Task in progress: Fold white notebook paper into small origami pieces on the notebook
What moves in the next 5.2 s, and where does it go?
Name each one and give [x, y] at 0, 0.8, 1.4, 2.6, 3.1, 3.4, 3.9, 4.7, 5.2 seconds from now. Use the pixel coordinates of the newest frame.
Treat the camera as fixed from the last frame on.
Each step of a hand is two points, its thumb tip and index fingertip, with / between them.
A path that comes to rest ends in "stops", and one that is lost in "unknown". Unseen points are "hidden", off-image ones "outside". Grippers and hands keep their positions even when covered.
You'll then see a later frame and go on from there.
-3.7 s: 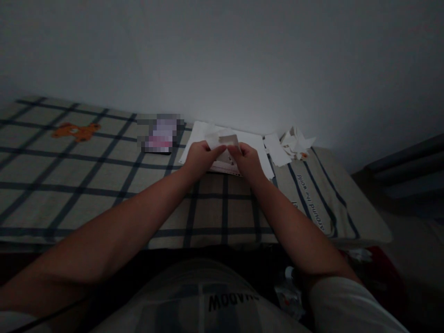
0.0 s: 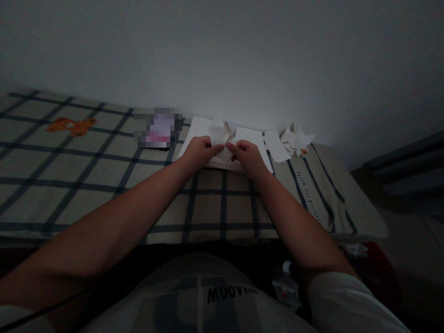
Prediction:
white folded origami paper: [223, 138] [216, 131] [213, 130] [221, 139] [222, 145] [223, 149] [221, 155] stops
right hand: [225, 143]/[233, 154] [222, 145]/[227, 154] [219, 150]/[222, 155] [226, 144]/[229, 152] [227, 142]/[229, 151] [228, 142]/[230, 150] [229, 141]/[230, 147] stops

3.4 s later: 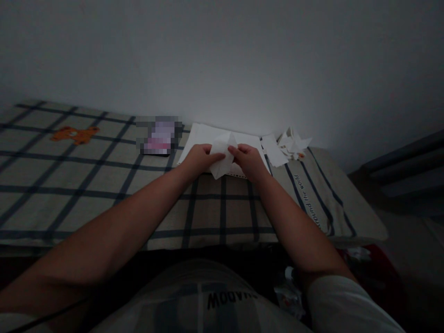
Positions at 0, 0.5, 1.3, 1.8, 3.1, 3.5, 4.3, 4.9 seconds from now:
white folded origami paper: [223, 154] [220, 161] [220, 163] [219, 163] [221, 148] [219, 143] [214, 137] [216, 138]
left hand: [224, 156]/[220, 157] [224, 156]/[220, 158] [227, 157]/[218, 162] [226, 158]/[218, 161] [223, 152]/[216, 156] [221, 148]/[215, 153] [217, 142]/[213, 144] [218, 145]/[213, 148]

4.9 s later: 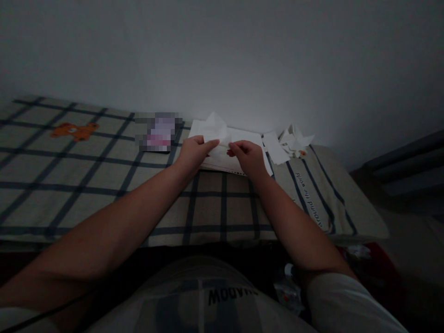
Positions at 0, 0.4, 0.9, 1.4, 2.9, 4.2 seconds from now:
white folded origami paper: [216, 135] [217, 135] [215, 135] [215, 135] [211, 130] [219, 154]
right hand: [228, 144]/[229, 150] [226, 146]/[229, 147] [229, 153]/[227, 152] [231, 152]/[226, 153] [224, 154]/[225, 145] [235, 151]/[229, 149]

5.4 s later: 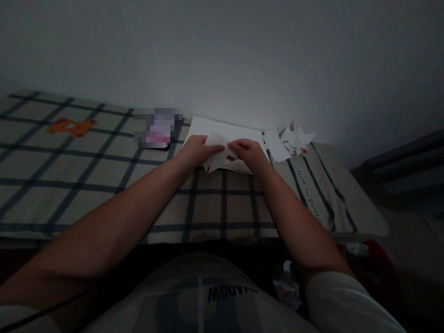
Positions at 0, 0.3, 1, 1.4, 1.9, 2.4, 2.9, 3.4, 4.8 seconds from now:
white folded origami paper: [218, 152] [219, 152] [225, 166] [227, 169] [227, 169] [228, 163] [227, 163] [225, 163] [219, 137]
right hand: [227, 144]/[228, 151] [224, 149]/[228, 153] [225, 150]/[227, 153] [225, 150]/[227, 156] [227, 147]/[230, 155] [226, 149]/[228, 150] [228, 144]/[231, 154] [231, 138]/[233, 152] [229, 144]/[238, 148]

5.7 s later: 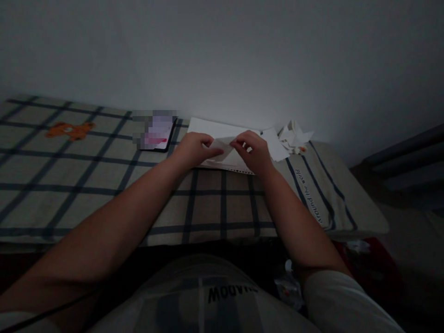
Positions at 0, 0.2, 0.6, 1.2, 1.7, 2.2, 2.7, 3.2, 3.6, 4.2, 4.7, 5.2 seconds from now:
white folded origami paper: [221, 150] [223, 150] [222, 151] [223, 145] [224, 147] [227, 151] [221, 146] [221, 149] [220, 143] [221, 166] stops
left hand: [222, 152]/[212, 154] [223, 154]/[214, 159] [222, 154]/[219, 153] [224, 148]/[222, 144] [222, 152]/[221, 147] [226, 156]/[224, 147] [220, 150]/[220, 142] [220, 152]/[223, 146] [221, 149]/[219, 141] [220, 139]/[221, 142] [223, 153]/[220, 154] [225, 153]/[220, 153]
right hand: [232, 144]/[234, 149] [233, 143]/[232, 148] [234, 142]/[231, 145] [239, 144]/[237, 145] [236, 142]/[235, 142] [237, 144]/[233, 143] [236, 145]/[232, 143] [237, 149]/[232, 147] [239, 144]/[230, 137] [225, 155]/[229, 159] stops

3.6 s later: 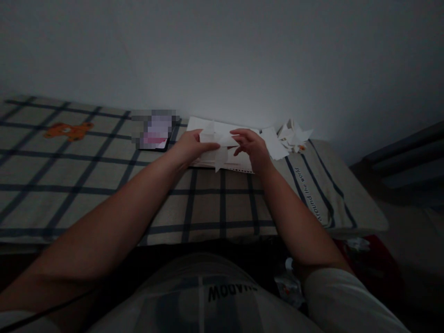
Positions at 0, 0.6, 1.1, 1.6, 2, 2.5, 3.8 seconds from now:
white folded origami paper: [219, 142] [220, 165] [221, 168] [221, 165] [220, 167] [222, 163] [219, 148]
left hand: [220, 148]/[217, 140] [219, 138]/[220, 141] [221, 152]/[219, 154] [223, 152]/[219, 153] [222, 149]/[218, 153] [224, 150]/[219, 151] [216, 135]/[210, 141]
right hand: [238, 143]/[229, 136] [224, 155]/[228, 158] [221, 156]/[227, 161] [221, 153]/[229, 159] [221, 154]/[227, 158] [220, 153]/[225, 158] [224, 147]/[229, 152]

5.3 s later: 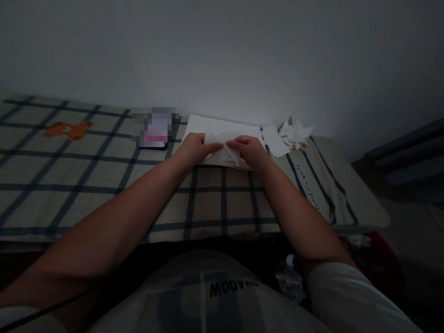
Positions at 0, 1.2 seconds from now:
white folded origami paper: [223, 146] [226, 156]

